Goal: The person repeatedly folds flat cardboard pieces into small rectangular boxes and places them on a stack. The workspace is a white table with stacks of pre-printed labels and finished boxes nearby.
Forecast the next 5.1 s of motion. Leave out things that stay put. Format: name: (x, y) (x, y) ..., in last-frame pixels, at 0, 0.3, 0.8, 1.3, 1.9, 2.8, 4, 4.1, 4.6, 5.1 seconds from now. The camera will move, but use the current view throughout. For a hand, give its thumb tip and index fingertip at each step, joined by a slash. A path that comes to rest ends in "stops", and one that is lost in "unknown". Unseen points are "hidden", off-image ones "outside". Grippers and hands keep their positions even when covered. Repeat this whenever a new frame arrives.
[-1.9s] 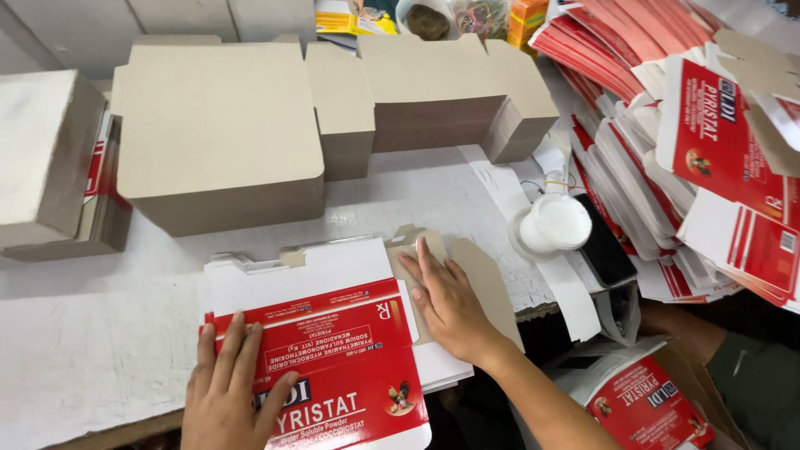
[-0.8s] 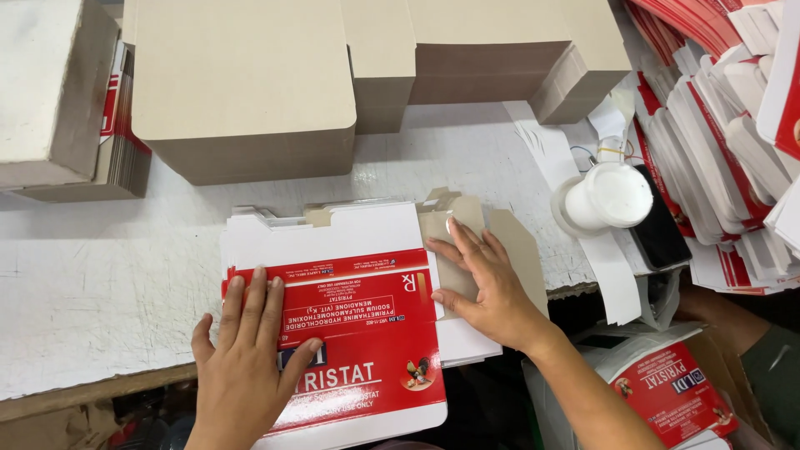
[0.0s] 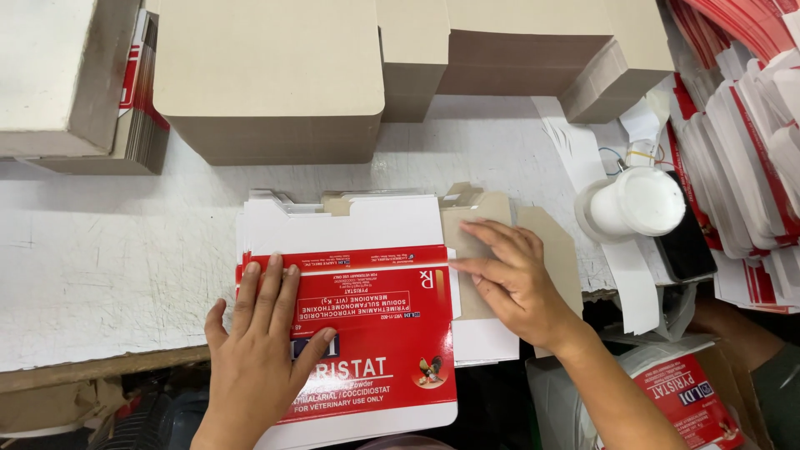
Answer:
red and white Pyristat carton: (362, 320) (364, 316) (370, 328) (351, 319) (347, 321) (363, 323) (363, 325) (354, 330) (355, 335) (372, 313)
left hand: (330, 332)/(290, 271) (334, 328)/(291, 266) (424, 216)/(414, 195) (418, 198)/(417, 200) (414, 196)/(415, 200) (417, 199)/(415, 201) (419, 208)/(415, 198) (418, 210)/(414, 196) (383, 207)/(380, 182) (321, 321)/(291, 266)
right hand: (476, 279)/(452, 266) (469, 286)/(458, 240) (488, 281)/(492, 215) (495, 284)/(473, 247) (479, 287)/(455, 250) (508, 348)/(482, 320) (613, 272)/(611, 219) (620, 279)/(629, 216) (469, 295)/(482, 241) (468, 295)/(485, 241)

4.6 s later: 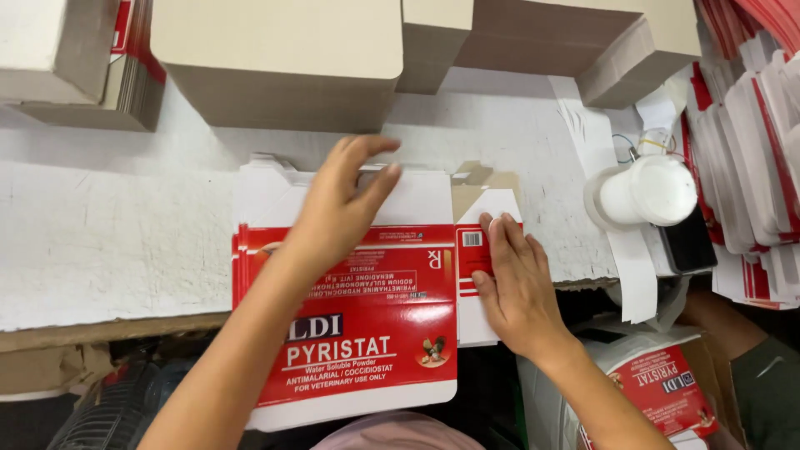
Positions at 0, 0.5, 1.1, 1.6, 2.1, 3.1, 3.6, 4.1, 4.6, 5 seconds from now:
red and white Pyristat carton: (369, 300) (390, 278) (409, 280) (414, 298) (395, 297) (360, 310) (427, 364) (427, 364) hidden hidden
red and white Pyristat carton: (381, 22) (381, 22) (381, 22) (381, 22) (381, 22) (335, 81) (340, 293) (346, 272) (378, 294) (374, 293)
left hand: (398, 172)/(395, 146) (323, 288)/(294, 229) (323, 292)/(296, 226) (457, 234)/(421, 218) (470, 305)/(465, 245) (469, 312)/(463, 248) (445, 301)/(446, 287) (388, 315)/(384, 296) (356, 320)/(351, 258) (357, 309)/(327, 246)
right hand: (477, 272)/(496, 217) (476, 272)/(500, 217) (472, 271)/(497, 214) (471, 271)/(495, 215) (482, 265)/(505, 205) (466, 78)/(418, 14) (492, 262)/(511, 205) (448, 260)/(473, 204) (479, 250)/(511, 190) (461, 271)/(501, 194)

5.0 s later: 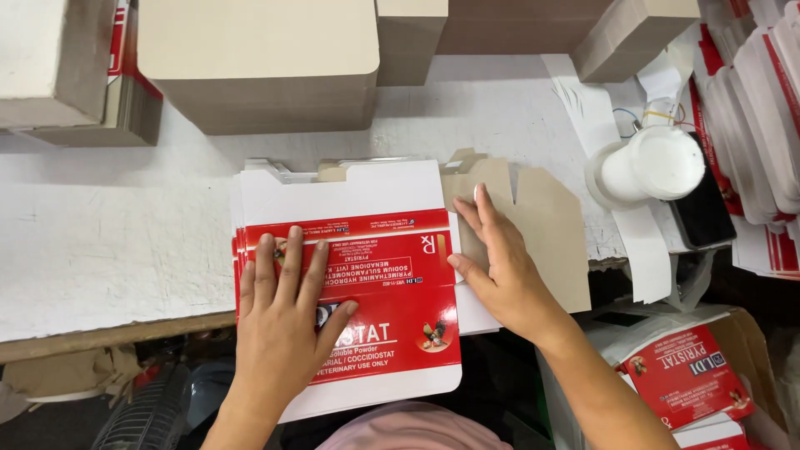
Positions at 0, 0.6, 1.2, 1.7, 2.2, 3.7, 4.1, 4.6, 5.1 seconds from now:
left hand: (353, 304)/(321, 245) (412, 202)/(383, 163) (392, 167)/(388, 166) (398, 161)/(396, 164) stops
right hand: (452, 260)/(484, 182) (447, 263)/(475, 187) (535, 236)/(507, 186) (477, 255)/(453, 214) (488, 277)/(456, 233) (510, 293)/(480, 260) (497, 253)/(462, 227) (494, 224)/(454, 207) (494, 236)/(457, 218)

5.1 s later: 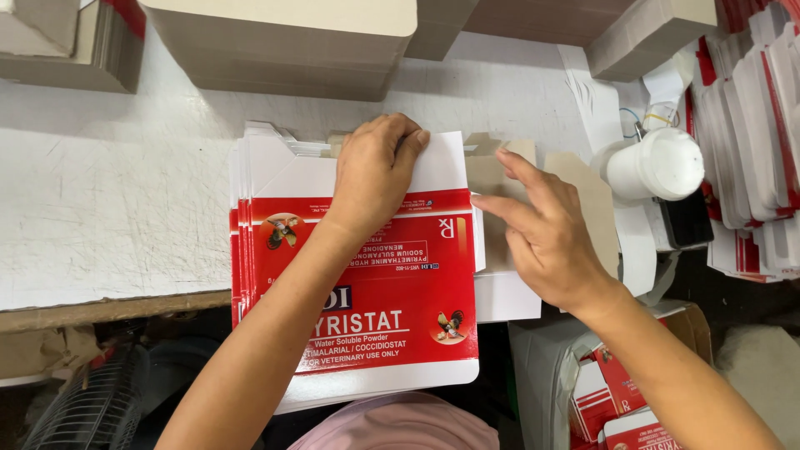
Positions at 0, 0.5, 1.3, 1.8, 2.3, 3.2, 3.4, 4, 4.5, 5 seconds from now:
left hand: (424, 134)/(415, 141) (423, 136)/(413, 145) (424, 142)/(416, 136) (424, 146)/(417, 140) (426, 149)/(418, 142) (464, 193)/(446, 145) (464, 201)/(441, 158) (464, 288)/(458, 185) (377, 348)/(349, 279) (258, 297)/(196, 250)
right hand: (517, 224)/(482, 202) (513, 286)/(485, 266) (501, 236)/(518, 173) (488, 243)/(509, 187) (489, 243)/(507, 187) (472, 248)/(504, 186) (473, 245)/(503, 187) (481, 242)/(501, 190) (470, 247)/(502, 189) (474, 246)/(510, 184)

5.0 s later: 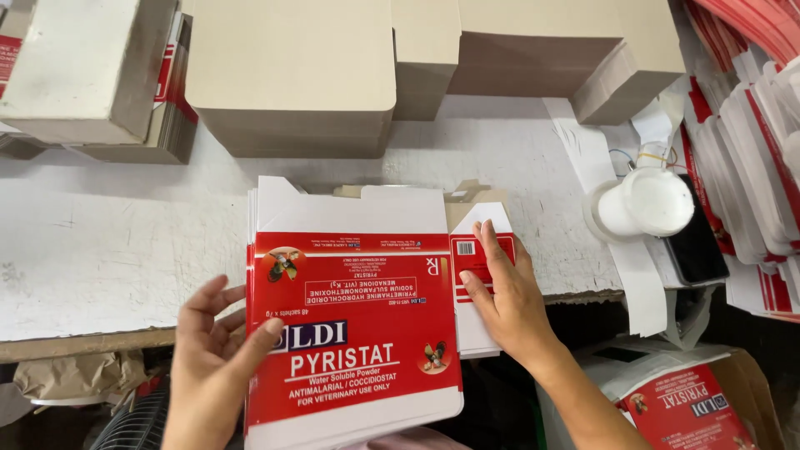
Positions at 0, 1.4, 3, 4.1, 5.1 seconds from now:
red and white Pyristat carton: (372, 310) (406, 317) (368, 291) hidden hidden
stack of folded red cartons: (372, 315) (402, 317) (369, 295) (382, 334) (381, 183)
left hand: (272, 323)/(229, 287) (236, 343)/(249, 338) unknown
right hand: (464, 277)/(488, 220) (511, 253)/(499, 225) (466, 235)/(509, 187) (477, 275)/(497, 207) (518, 216)/(521, 152)

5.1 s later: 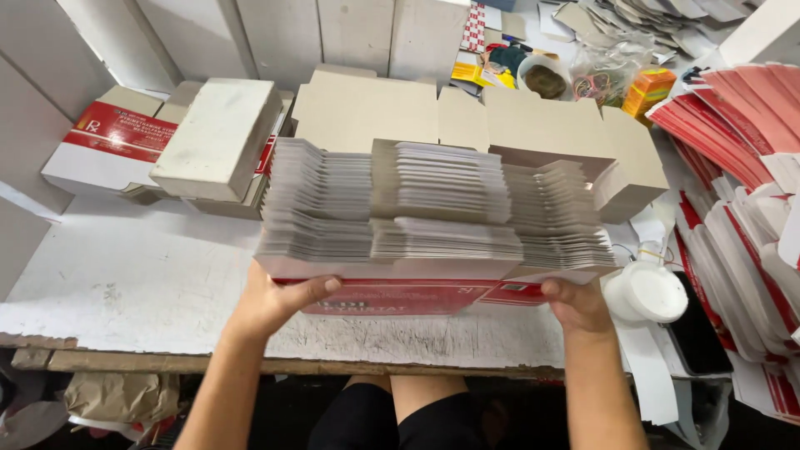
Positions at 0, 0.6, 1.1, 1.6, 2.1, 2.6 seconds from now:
stack of folded red cartons: (431, 250) (448, 244) (437, 254) (430, 253) (430, 262) (404, 348)
left hand: (333, 282)/(310, 225) (317, 291)/(312, 245) (323, 289)/(318, 270) (336, 290)/(332, 269) (343, 303)/(335, 283) (345, 307)/(326, 304)
right hand: (544, 288)/(547, 238) (543, 281)/(592, 227) (533, 296)/(544, 258) (517, 283)/(540, 228) (522, 295)/(535, 261) (493, 316)/(528, 273)

